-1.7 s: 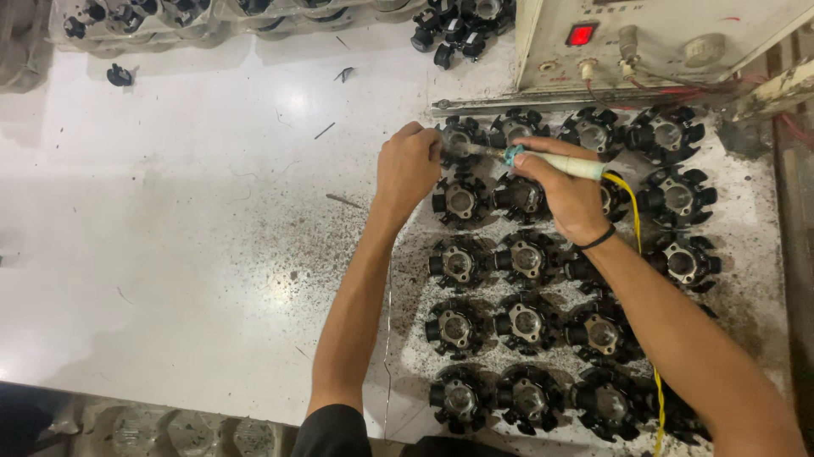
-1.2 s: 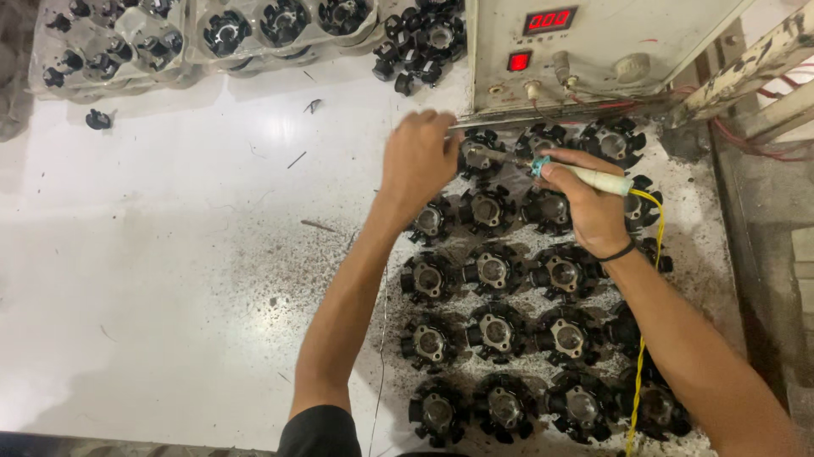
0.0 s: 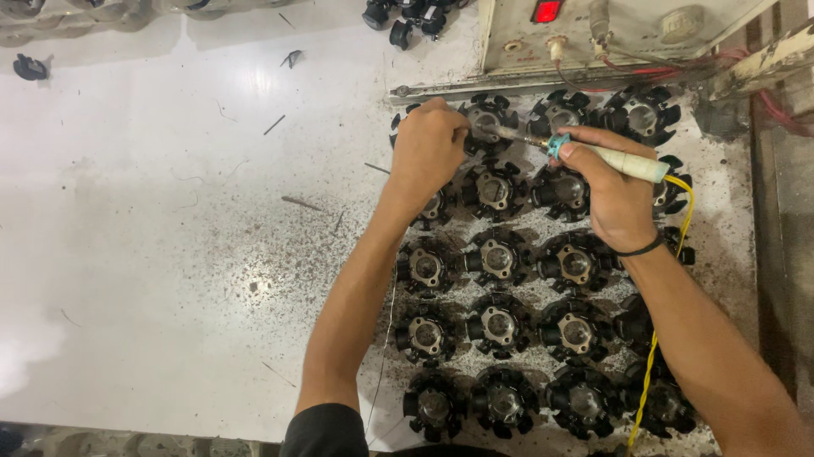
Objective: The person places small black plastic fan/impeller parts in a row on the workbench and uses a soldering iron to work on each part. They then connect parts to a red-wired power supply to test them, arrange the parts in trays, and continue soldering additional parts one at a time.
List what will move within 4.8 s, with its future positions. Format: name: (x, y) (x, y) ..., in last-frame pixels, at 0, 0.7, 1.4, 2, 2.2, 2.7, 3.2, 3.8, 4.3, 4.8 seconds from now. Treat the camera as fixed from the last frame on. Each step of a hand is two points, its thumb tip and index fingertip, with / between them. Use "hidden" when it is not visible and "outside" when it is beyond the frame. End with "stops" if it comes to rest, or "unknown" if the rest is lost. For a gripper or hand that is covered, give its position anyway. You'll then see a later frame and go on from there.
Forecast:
soldering iron with white handle and yellow cord: (575, 150) (569, 151) (581, 229) (581, 230) (583, 230) (585, 229) (637, 268) (587, 302) (588, 308) (594, 307)
thin silver solder wire: (389, 324) (389, 323) (391, 339) (388, 340) (394, 340) (397, 341) (383, 355) (385, 381) stops
left hand: (460, 131)/(467, 126) (461, 129)/(465, 127) (463, 193)/(472, 186) (465, 194)/(476, 187) (469, 192)/(476, 188) (468, 194)/(474, 189) (452, 212)/(455, 202) (471, 258)/(476, 251) stops
right hand: (566, 151)/(560, 133) (562, 156)/(557, 134) (573, 231)/(572, 210) (575, 230)/(571, 209) (575, 230)/(571, 210) (579, 230)/(575, 209) (618, 267)/(616, 244) (582, 302)/(578, 280) (584, 308)/(580, 285) (590, 307)/(589, 284)

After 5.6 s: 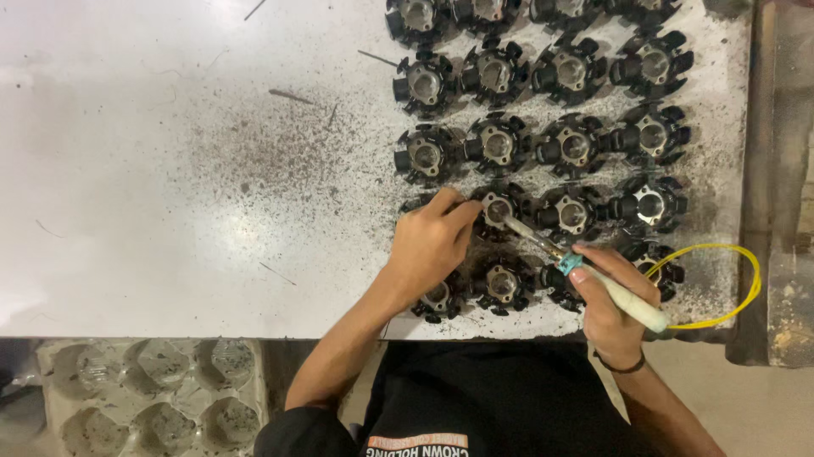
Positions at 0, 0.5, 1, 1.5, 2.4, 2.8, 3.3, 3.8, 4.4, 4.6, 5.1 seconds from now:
soldering iron with white handle and yellow cord: (582, 270) (582, 265) (584, 270) (582, 271) (583, 272) (614, 357) (580, 353) (578, 355) (580, 353) (576, 353) (670, 341)
left hand: (468, 217)/(478, 204) (474, 227)/(478, 217) (472, 223)/(482, 215) (473, 228)/(479, 219) (470, 225)/(478, 213) (464, 283)/(473, 271) (475, 298)/(482, 285) (476, 293)/(486, 283) (475, 294)/(485, 281) (479, 293)/(486, 281) (506, 299)/(533, 280)
right hand: (580, 269)/(580, 247) (579, 266)/(578, 245) (581, 272)/(577, 250) (583, 273)/(581, 250) (583, 273)/(581, 253) (610, 351)/(608, 326) (579, 353)/(576, 327) (576, 354)/(571, 327) (581, 350)/(574, 325) (578, 354)/(574, 327) (686, 341)/(664, 326)

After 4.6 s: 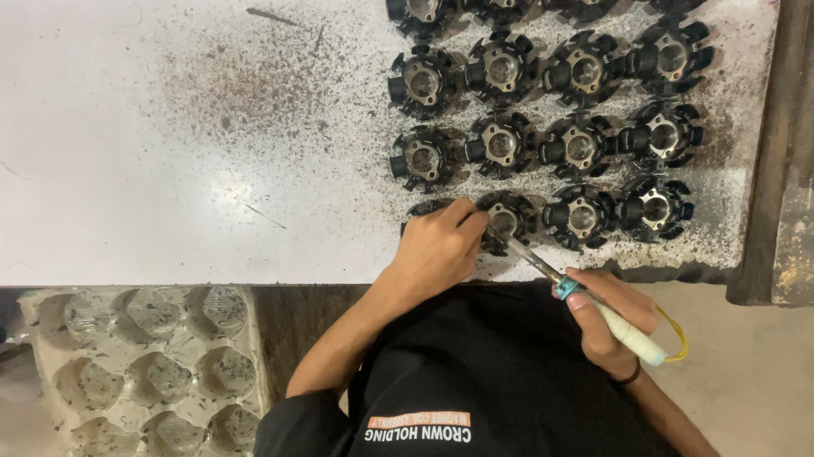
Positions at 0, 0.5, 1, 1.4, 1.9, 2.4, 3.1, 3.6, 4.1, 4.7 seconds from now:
soldering iron with white handle and yellow cord: (576, 294) (671, 282) (639, 304) (645, 297) (641, 303) (640, 306) (654, 223) (659, 203) (659, 208) (655, 210)
left hand: (477, 236)/(485, 222) (508, 230)/(538, 205) (540, 235)/(548, 225) (539, 240)/(552, 225) (540, 234)/(551, 223) (538, 231)/(550, 222) (524, 171)/(557, 141) (529, 165)/(539, 159) (532, 160)/(542, 160) (532, 165)/(543, 151)
right hand: (577, 296)/(574, 269) (688, 282)/(666, 269) (645, 295)/(630, 283) (648, 289)/(633, 276) (648, 296)/(633, 281) (644, 297)/(631, 283) (654, 209)/(641, 199) (656, 194)/(643, 184) stops

